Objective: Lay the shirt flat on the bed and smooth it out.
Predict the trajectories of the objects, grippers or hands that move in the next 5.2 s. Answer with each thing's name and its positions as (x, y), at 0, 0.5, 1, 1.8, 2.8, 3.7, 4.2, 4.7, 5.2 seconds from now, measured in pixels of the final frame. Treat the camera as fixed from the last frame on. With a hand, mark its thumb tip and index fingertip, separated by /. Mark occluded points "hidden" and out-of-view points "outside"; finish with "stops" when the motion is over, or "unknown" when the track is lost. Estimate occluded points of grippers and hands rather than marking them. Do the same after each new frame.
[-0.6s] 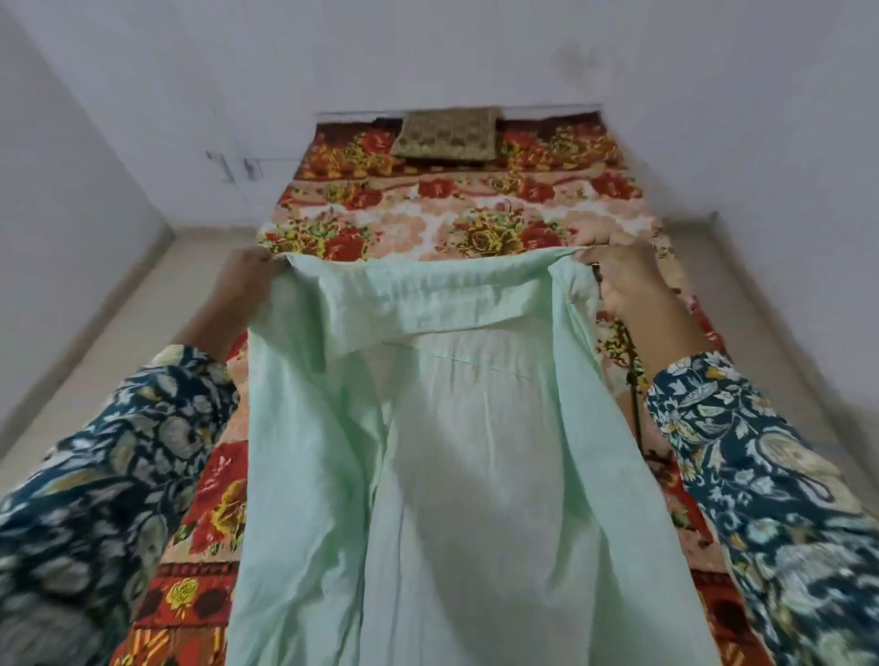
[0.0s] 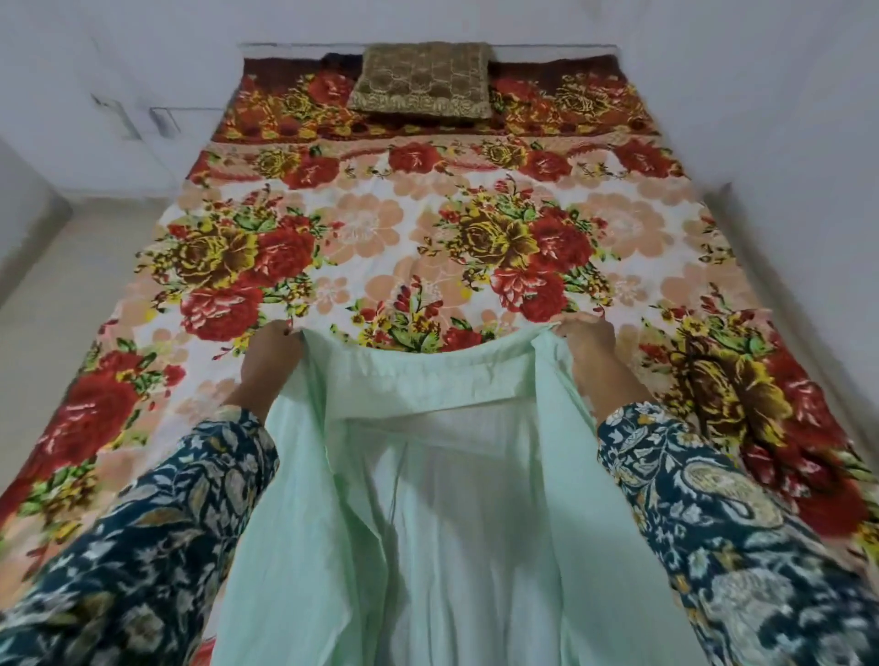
mint green button-up shirt: (446, 522) (450, 527) (449, 472) (451, 497) (492, 510) (479, 632) outside outside outside
left hand: (295, 335)/(298, 348) (357, 413)/(355, 397) (371, 303)/(372, 308) (392, 350)/(401, 343) (544, 358)/(552, 352) (445, 375)/(458, 370) outside outside outside
right hand: (561, 335)/(550, 321) (526, 380)/(510, 352) (465, 353)/(493, 357) (525, 378)/(523, 366) (573, 366)/(571, 371) outside outside outside outside

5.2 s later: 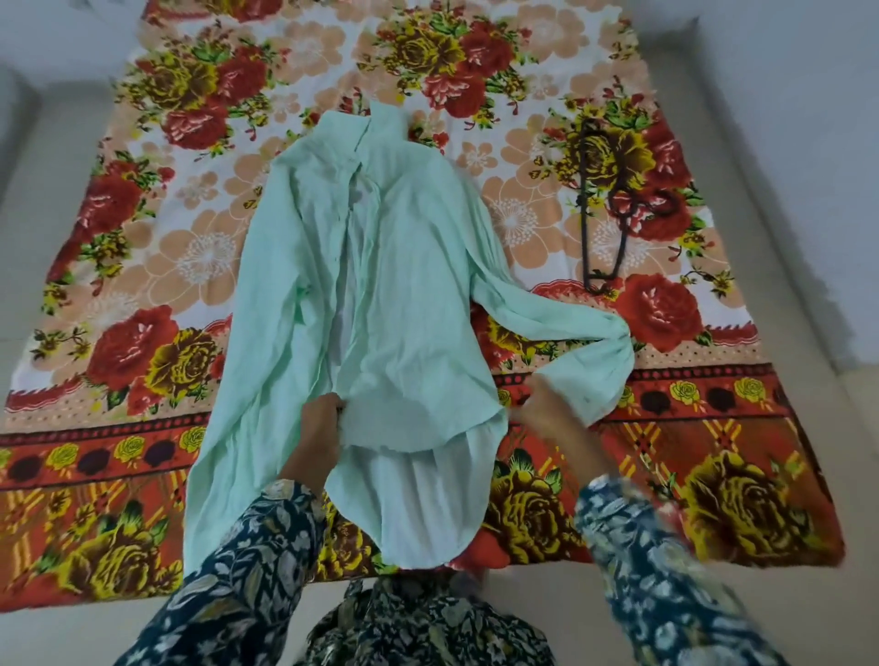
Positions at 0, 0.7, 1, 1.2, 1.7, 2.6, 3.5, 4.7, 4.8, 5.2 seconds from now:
mint green button-up shirt: (385, 323) (415, 316) (414, 323) (413, 324) (436, 320) (450, 325) (430, 314) (410, 315) stops
left hand: (342, 412)/(340, 412) (353, 451)/(345, 456) (329, 484)/(330, 479) (309, 482)/(316, 477) (221, 531)/(178, 526) (181, 472)/(169, 424) (310, 449)/(278, 408) (156, 495)/(172, 489) (196, 495)/(197, 492) (205, 485)/(222, 472)
right hand: (506, 409)/(531, 379) (603, 493)/(597, 468) (585, 498)/(574, 473) (546, 478)/(546, 465) (340, 457)/(334, 463) (303, 440)/(313, 421) (333, 423)/(336, 372) (383, 498)/(381, 494) (370, 503)/(380, 497) (413, 541)/(409, 516)

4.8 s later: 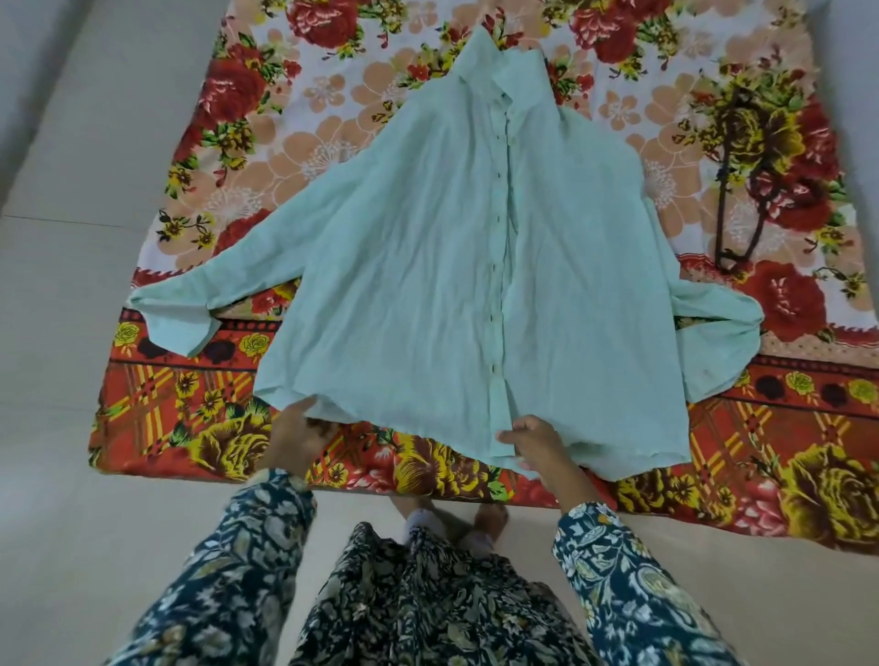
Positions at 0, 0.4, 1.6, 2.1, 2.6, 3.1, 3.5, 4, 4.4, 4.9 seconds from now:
mint green button-up shirt: (488, 268) (486, 265) (480, 313) (480, 313) (480, 284) (475, 267) (490, 248) (492, 223) (524, 194) (524, 194)
black plastic hanger: (749, 181) (749, 181) (749, 181) (749, 181) (749, 181) (749, 181) (749, 181) (749, 181) (749, 181) (733, 198)
left hand: (326, 398)/(327, 395) (343, 389)/(357, 380) (422, 287)/(433, 290) (459, 135)/(467, 140) (416, 96)/(407, 89) (413, 100)/(411, 102) (380, 93)/(379, 92) (422, 87)/(417, 82) (576, 72)/(579, 80) (701, 135)/(706, 140)
right hand: (495, 434)/(503, 430) (528, 475)/(523, 453) (536, 314)/(529, 314) (553, 168)/(543, 164) (622, 142)/(615, 141) (597, 127)/(598, 126) (614, 114)/(618, 116) (609, 107)/(601, 104) (685, 132)/(672, 132) (762, 219)/(773, 222)

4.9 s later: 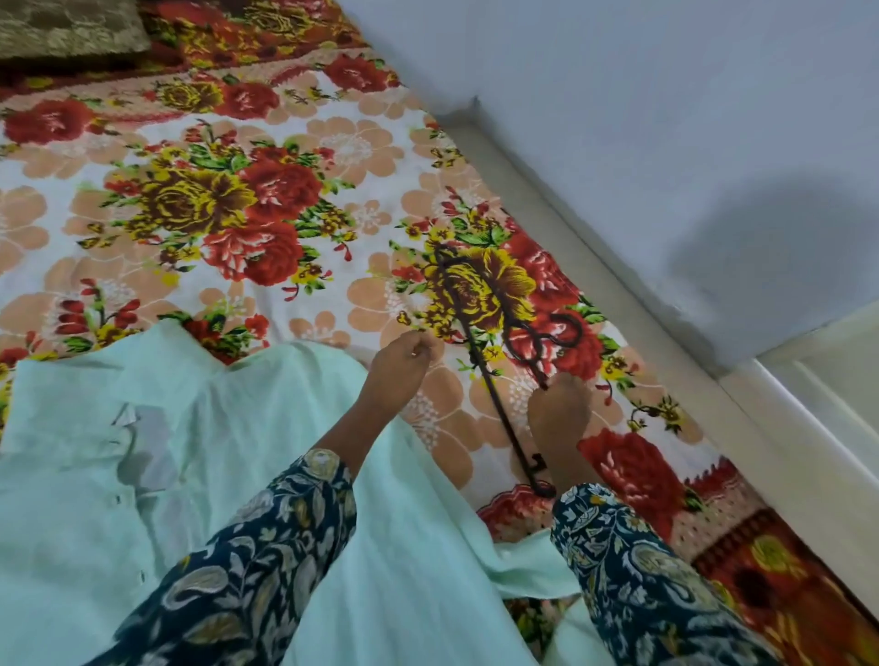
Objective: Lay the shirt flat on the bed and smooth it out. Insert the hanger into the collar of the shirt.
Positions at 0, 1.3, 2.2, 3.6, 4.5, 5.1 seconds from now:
mint green button-up shirt: (247, 522) (195, 608) (211, 566) (184, 548) (194, 541) (201, 557)
black plastic hanger: (505, 357) (211, 420) (120, 373) (137, 413) stops
left hand: (423, 351)/(434, 347) (31, 416)/(50, 432) (39, 345)/(72, 333) outside outside outside
right hand: (547, 394)/(560, 384) (264, 389)/(246, 391) (141, 473)/(170, 443) (125, 390)/(103, 375) (186, 333)/(182, 322) (210, 352)/(227, 333)

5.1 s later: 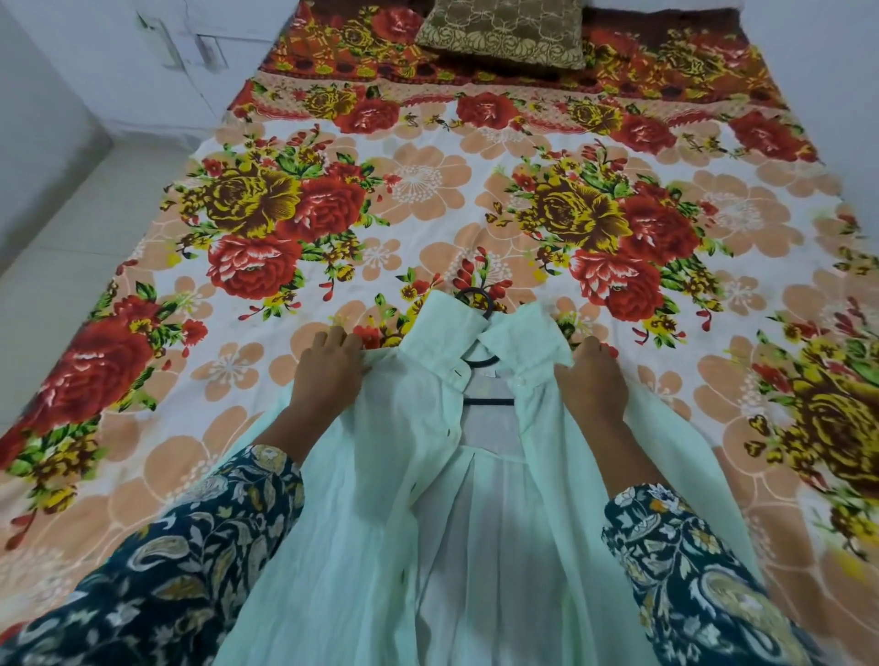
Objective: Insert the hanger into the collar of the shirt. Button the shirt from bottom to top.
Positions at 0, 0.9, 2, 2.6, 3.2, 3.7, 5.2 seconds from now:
mint green button-up shirt: (474, 529) outside outside outside outside outside outside
left hand: (364, 362)/(350, 342) (433, 619)/(438, 591) outside outside outside outside outside
right hand: (564, 362)/(581, 352) (524, 630)/(541, 658) outside outside outside outside outside

